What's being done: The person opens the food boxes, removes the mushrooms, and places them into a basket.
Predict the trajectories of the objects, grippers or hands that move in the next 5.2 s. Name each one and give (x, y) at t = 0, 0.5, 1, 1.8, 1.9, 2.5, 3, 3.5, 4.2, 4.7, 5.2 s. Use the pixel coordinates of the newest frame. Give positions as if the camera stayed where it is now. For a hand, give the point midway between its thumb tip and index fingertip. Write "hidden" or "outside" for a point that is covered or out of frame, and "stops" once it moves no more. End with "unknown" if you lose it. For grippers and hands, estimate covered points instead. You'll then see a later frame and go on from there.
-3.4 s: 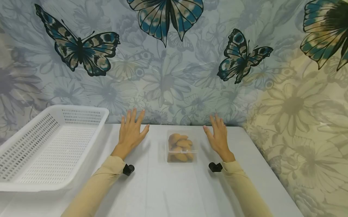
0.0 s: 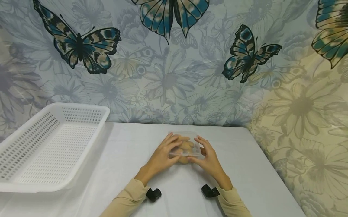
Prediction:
left hand: (186, 150) (186, 150) (186, 150) (186, 150) (186, 150) (187, 151) (187, 148) (180, 143) (174, 133) (176, 136) (179, 140)

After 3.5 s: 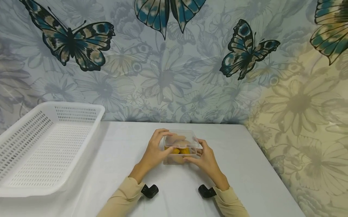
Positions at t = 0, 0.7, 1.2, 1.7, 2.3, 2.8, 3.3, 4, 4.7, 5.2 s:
yellow mushroom: hidden (175, 138) (175, 138) (175, 138) (175, 138) (175, 138) (175, 138) (174, 135) (171, 138) (157, 136)
left hand: (178, 142) (172, 132) (173, 134) (176, 139) (178, 140) (180, 138) (179, 139) (177, 136) (172, 140) (158, 139)

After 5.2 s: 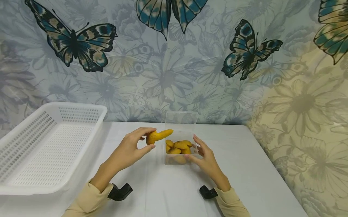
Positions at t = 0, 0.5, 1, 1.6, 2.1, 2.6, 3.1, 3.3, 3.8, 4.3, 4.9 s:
yellow mushroom: (159, 136) (139, 137) (118, 139) (96, 141) (75, 140) (65, 144) (66, 154) (65, 158) (64, 169) stops
left hand: (160, 139) (139, 141) (117, 144) (93, 147) (72, 146) (64, 145) (66, 158) (68, 162) (69, 163) (68, 162) (68, 159)

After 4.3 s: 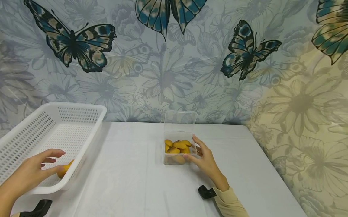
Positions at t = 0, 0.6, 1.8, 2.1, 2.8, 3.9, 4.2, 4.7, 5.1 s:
left hand: (68, 162) (68, 160) (93, 159) (101, 160) (128, 152) (159, 144) (168, 142) (181, 142) (186, 145)

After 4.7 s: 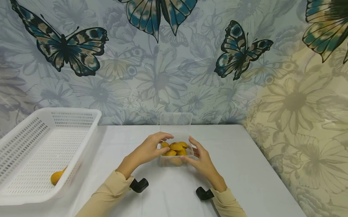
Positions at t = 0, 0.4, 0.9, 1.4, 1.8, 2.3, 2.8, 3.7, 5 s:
yellow mushroom: (177, 147) (177, 147) (177, 147) (178, 148) (178, 148) (176, 146) (173, 145) (156, 138) (117, 134)
left hand: (176, 144) (182, 146) (185, 148) (186, 148) (186, 148) (183, 146) (178, 147) (161, 140) (120, 136)

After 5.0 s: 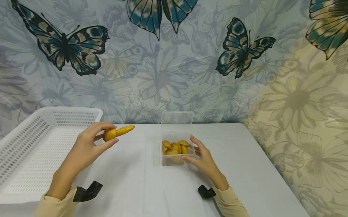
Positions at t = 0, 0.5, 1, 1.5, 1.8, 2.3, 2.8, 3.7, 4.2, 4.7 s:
yellow mushroom: (118, 133) (100, 137) (81, 141) (69, 149) (59, 151) (55, 154) (54, 159) (53, 177) stops
left hand: (121, 135) (101, 139) (79, 145) (67, 151) (60, 151) (57, 154) (57, 161) (59, 162) (69, 159) (83, 158)

